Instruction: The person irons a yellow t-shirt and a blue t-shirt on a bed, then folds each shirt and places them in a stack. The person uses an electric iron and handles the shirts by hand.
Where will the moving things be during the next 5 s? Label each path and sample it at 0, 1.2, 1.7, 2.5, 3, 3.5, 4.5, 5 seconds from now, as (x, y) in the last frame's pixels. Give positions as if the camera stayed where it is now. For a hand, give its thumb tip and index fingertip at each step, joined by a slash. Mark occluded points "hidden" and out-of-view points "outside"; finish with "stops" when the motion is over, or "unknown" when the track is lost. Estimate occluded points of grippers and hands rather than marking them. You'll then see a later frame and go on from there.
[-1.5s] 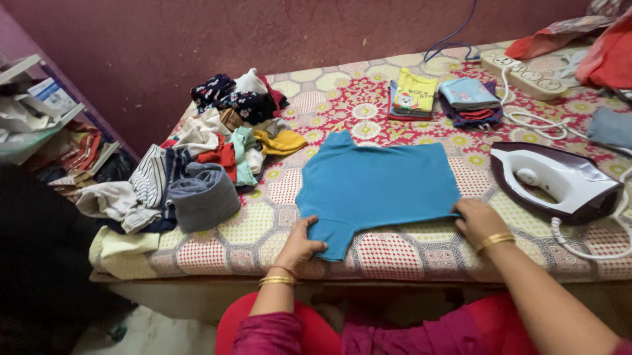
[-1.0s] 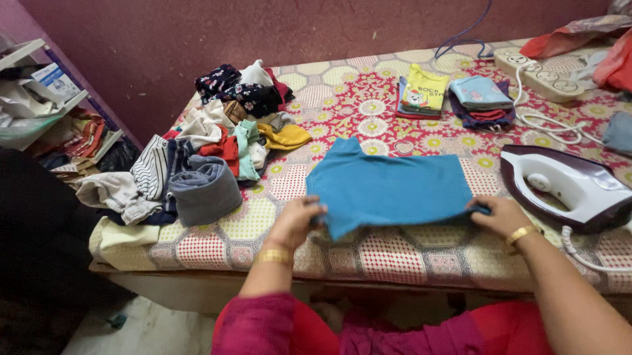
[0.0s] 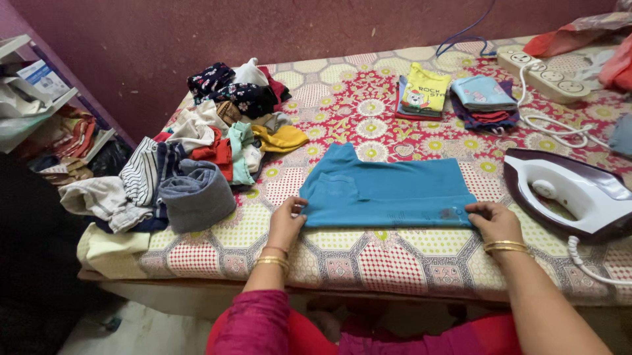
blue t-shirt: (385, 192) (380, 208) (375, 208) (384, 212) (383, 209) (385, 210) (384, 210) (393, 218)
left hand: (305, 217)/(305, 202) (345, 248)/(318, 223) (341, 240)/(310, 220) (317, 227)/(325, 219) (304, 238)/(310, 225) (311, 230)/(312, 221) (333, 190)/(318, 176) (328, 178)/(312, 174)
right hand: (470, 218)/(468, 210) (437, 240)/(440, 220) (445, 211)/(450, 205) (407, 226)/(409, 222) (410, 226)/(411, 222) (410, 227)/(411, 223) (412, 201)/(413, 178) (438, 179)/(441, 172)

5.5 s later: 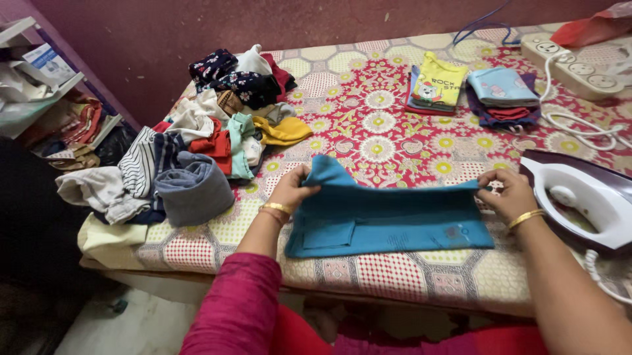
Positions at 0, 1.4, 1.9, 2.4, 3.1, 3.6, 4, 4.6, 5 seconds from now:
blue t-shirt: (391, 215) (393, 227) (389, 228) (386, 227) (348, 231) (336, 231) (328, 231) (343, 230) (357, 209)
left hand: (320, 189)/(316, 181) (313, 231)/(311, 218) (322, 215)/(321, 197) (339, 220)/(317, 199) (287, 209)/(307, 201) (309, 218)/(305, 196) (297, 218)/(292, 200) (329, 223)/(313, 202) (342, 209)/(325, 190)
right hand: (478, 193)/(484, 187) (364, 227)/(361, 221) (351, 229)/(351, 213) (453, 218)/(487, 200) (360, 211)/(367, 193) (365, 251)/(379, 223) (356, 254)/(360, 221) (370, 222)/(390, 208) (373, 198)/(381, 182)

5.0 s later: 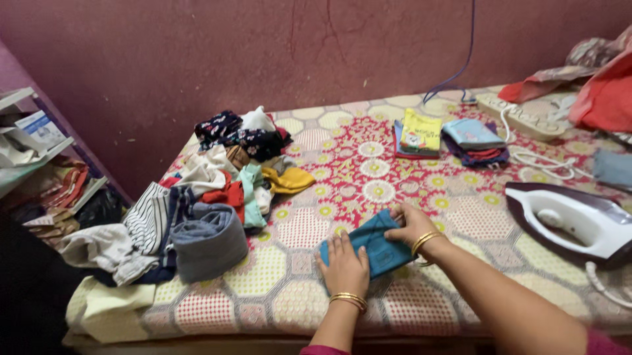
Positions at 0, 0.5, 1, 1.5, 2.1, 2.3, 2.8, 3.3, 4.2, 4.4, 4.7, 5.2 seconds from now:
blue t-shirt: (375, 248) (439, 199) (419, 81) (418, 130) stops
mustard yellow t-shirt: (289, 180) (289, 180) (289, 180) (289, 180) (289, 180) (290, 180) (327, 194) (380, 245) (463, 286) (459, 278) (469, 256) (459, 225)
left hand: (362, 248)/(342, 233) (375, 218)/(356, 204) (373, 216)/(356, 202) (369, 214)/(355, 200) (282, 189)/(265, 184) (277, 182)/(265, 176) (370, 221)/(368, 211) (444, 307)/(441, 289) (415, 264)/(411, 247) (381, 262)/(380, 246) (347, 234)/(342, 218) (347, 194)/(345, 180)
right hand: (388, 237)/(392, 221) (440, 171)/(434, 165) (430, 101)/(424, 97) (386, 195)/(384, 184) (374, 212)/(372, 208) (375, 209)/(373, 206) (382, 209)/(380, 204) (422, 264)/(427, 239) (477, 247)/(469, 236) (529, 223)/(512, 220) (607, 201)/(587, 191) (621, 165)/(613, 156)

